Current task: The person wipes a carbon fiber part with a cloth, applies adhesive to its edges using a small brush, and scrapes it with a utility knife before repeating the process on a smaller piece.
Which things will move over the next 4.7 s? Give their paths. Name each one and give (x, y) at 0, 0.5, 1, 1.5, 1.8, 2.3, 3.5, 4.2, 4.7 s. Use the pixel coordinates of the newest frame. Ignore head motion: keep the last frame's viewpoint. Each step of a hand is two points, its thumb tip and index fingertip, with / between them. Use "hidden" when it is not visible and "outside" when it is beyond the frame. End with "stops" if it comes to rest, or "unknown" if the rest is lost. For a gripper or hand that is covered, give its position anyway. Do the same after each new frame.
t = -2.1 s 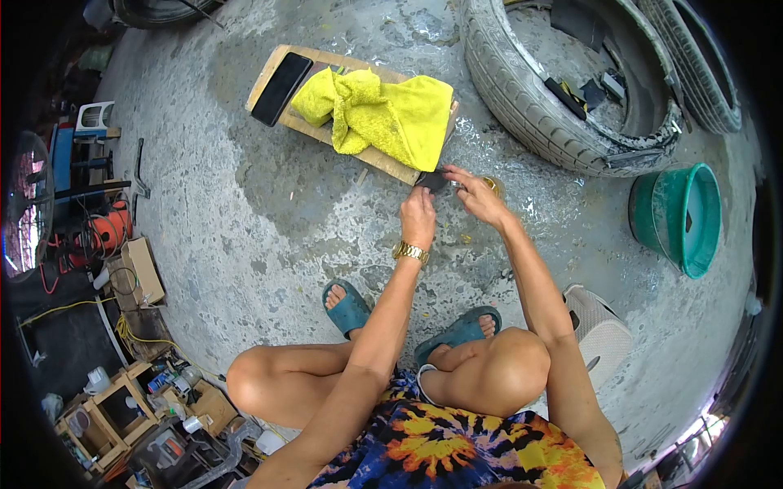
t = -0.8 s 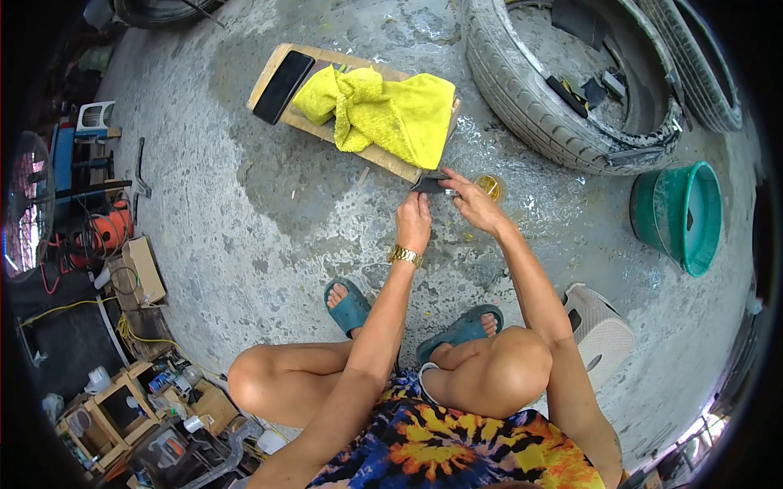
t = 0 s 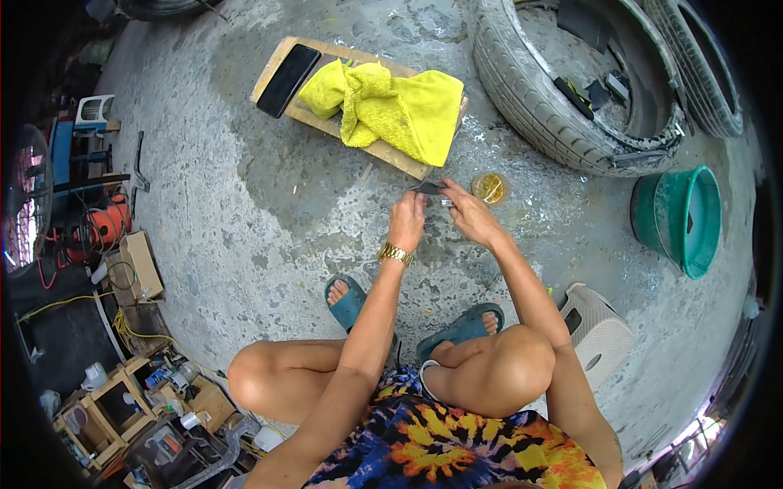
black angled carbon fiber piece: (428, 188) (425, 192) (425, 191) (434, 192) (439, 188) (439, 178) (436, 180) (447, 223) (445, 227)
utility knife with green band: (447, 203) (447, 203) (448, 204) (449, 204) (454, 197) (455, 190) (454, 193) (541, 218) (552, 203)
left hand: (419, 192)/(420, 196) (415, 193)/(417, 197) (416, 193)/(415, 191) (424, 193)/(423, 197) (428, 192)/(428, 195) (432, 187)/(432, 190) (432, 189)/(431, 191) (430, 229)/(437, 221) (435, 230)/(442, 222)
right hand: (452, 210)/(443, 190) (448, 216)/(438, 195) (447, 218)/(436, 198) (453, 212)/(441, 196) (461, 203)/(448, 191) (468, 192)/(452, 178) (466, 199)/(451, 182) (537, 224)/(534, 226) (555, 205)/(549, 198)

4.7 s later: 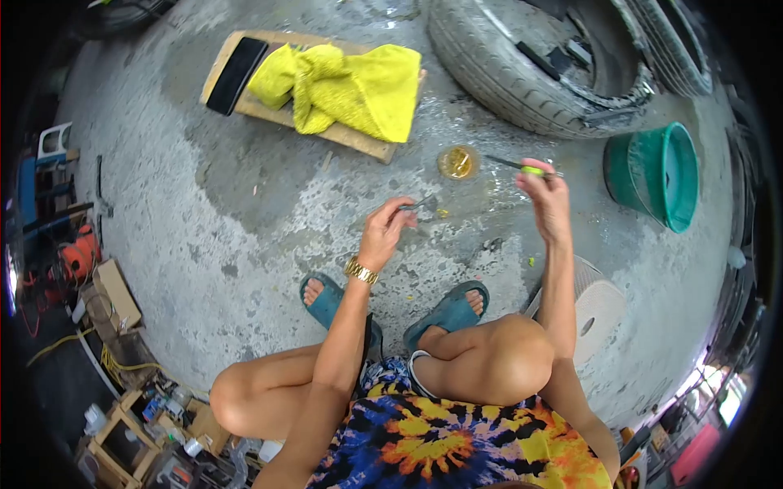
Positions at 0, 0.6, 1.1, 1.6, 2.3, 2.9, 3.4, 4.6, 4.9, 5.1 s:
black angled carbon fiber piece: (416, 207) (419, 204) (441, 209) (480, 233) (479, 233) (474, 232) (473, 231) (466, 227) (471, 209) (464, 207)
utility knife with green band: (526, 169) (482, 172) (529, 177) (554, 214) (532, 225) (523, 234) (524, 233) (508, 215) (512, 218) (496, 230)
left hand: (406, 212)/(411, 202) (404, 210)/(408, 201) (427, 214)/(432, 208) (465, 234)/(464, 234) (463, 235)/(463, 237) (458, 232)/(458, 235) (458, 232)/(460, 231) (449, 218)/(447, 233) (446, 208)/(431, 191) (482, 226)/(447, 176)
right hand: (530, 171)/(522, 164) (474, 176)/(474, 166) (544, 175)/(534, 170) (567, 214)/(561, 200) (527, 235)/(531, 218) (511, 250)/(517, 230) (510, 250)/(516, 230) (482, 220)/(497, 223) (489, 213)/(505, 221) (480, 218)/(492, 223)

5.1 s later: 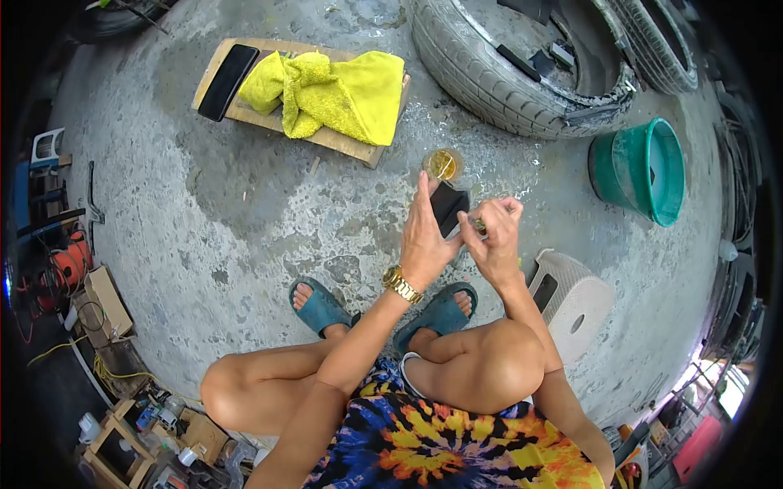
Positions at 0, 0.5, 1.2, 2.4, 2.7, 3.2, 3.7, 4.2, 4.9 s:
black angled carbon fiber piece: (448, 205) (432, 219) (435, 222) (437, 220) (436, 221) (437, 221) (436, 221) (437, 221) (430, 227)
utility knife with green band: (480, 226) (530, 198) (520, 228) (486, 242) (486, 242) (485, 242) (482, 241) (486, 242) (552, 220)
left hand: (466, 224)/(430, 176) (449, 230)/(427, 195) (453, 239)/(434, 202) (454, 241)/(437, 200) (455, 242)/(438, 201) stops
right hand: (463, 215)/(475, 220) (519, 193)/(517, 186) (507, 233)/(514, 212) (471, 250)/(471, 229) (470, 251)/(470, 229) (470, 250)/(469, 229) (470, 250)/(467, 228) (471, 251)/(471, 229) (529, 223)/(537, 207)

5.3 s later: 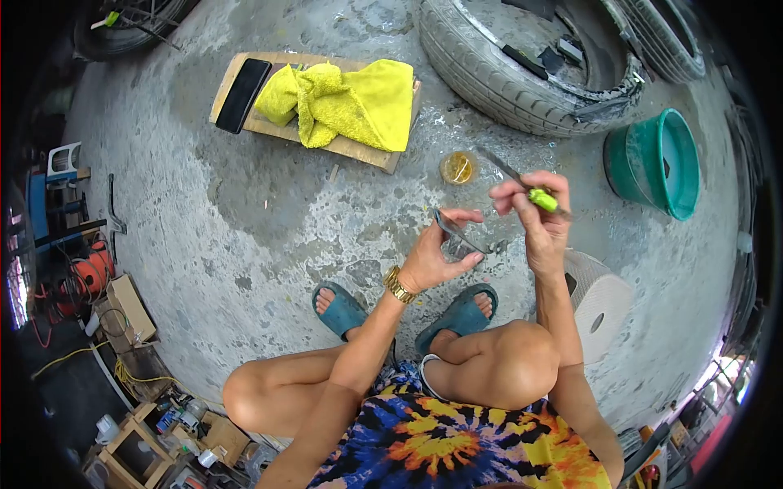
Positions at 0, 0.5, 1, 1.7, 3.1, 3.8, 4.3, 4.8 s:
black angled carbon fiber piece: (458, 237) (469, 246) (472, 258) (464, 247) (441, 233) (424, 211) (419, 217) (415, 217)
utility knife with green band: (530, 189) (481, 171) (473, 172) (554, 147) hidden (531, 233) (470, 287) (449, 292)
left hand: (481, 258)/(474, 215) (486, 278)/(476, 228) (487, 290)/(478, 241) (484, 281)/(484, 239) (469, 259)/(454, 208) (450, 224)/(424, 186) (446, 231)/(420, 195) (443, 229)/(417, 194)
right hand: (518, 196)/(527, 175) (466, 212)/(462, 175) (450, 241)/(448, 159) (527, 174)/(540, 128) (570, 145)/(582, 161) (522, 228)/(537, 211) (462, 290)/(468, 263) (448, 308)/(441, 292)

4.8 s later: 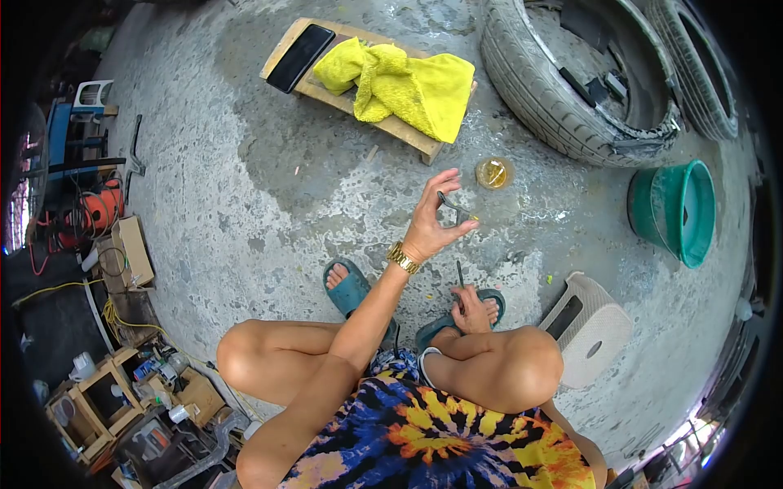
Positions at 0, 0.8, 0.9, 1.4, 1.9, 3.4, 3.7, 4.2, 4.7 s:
black angled carbon fiber piece: (453, 208) (456, 203) (455, 202) (423, 196) (427, 177) (425, 172) (428, 175) (439, 174) (442, 172)
left hand: (476, 225)/(459, 187) (478, 224)/(460, 176) (477, 224)/(460, 178) (447, 198)/(421, 175) (450, 184)/(416, 156) (448, 179)/(421, 161) (451, 183)/(417, 154) (464, 181)/(425, 156) (469, 175)/(428, 151)

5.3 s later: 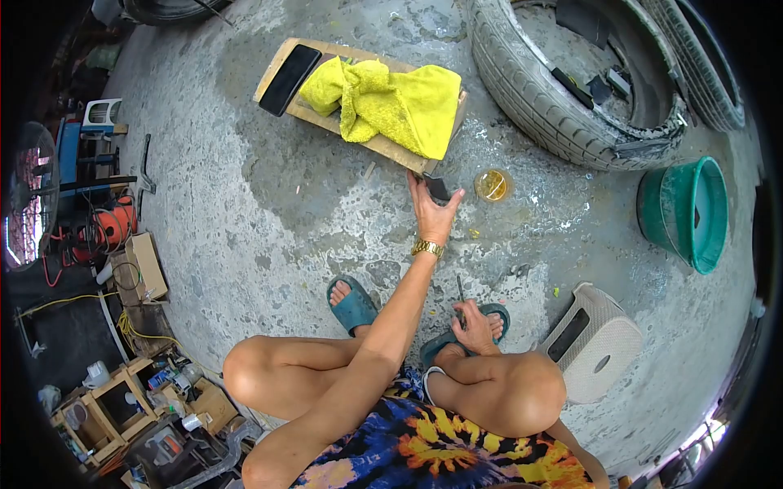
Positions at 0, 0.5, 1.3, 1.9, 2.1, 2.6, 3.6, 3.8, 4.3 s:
black angled carbon fiber piece: (437, 189) (434, 188) (436, 185) (438, 178) (456, 151) (470, 131) (470, 139) (459, 189) (447, 214)
left hand: (463, 191)/(424, 173) (453, 188)/(421, 174) (441, 191)/(420, 180) (436, 188)/(422, 185) (435, 192)/(424, 193) (471, 159)/(460, 144) (470, 171)/(469, 160) (455, 199)/(452, 189) (450, 223)/(435, 210)

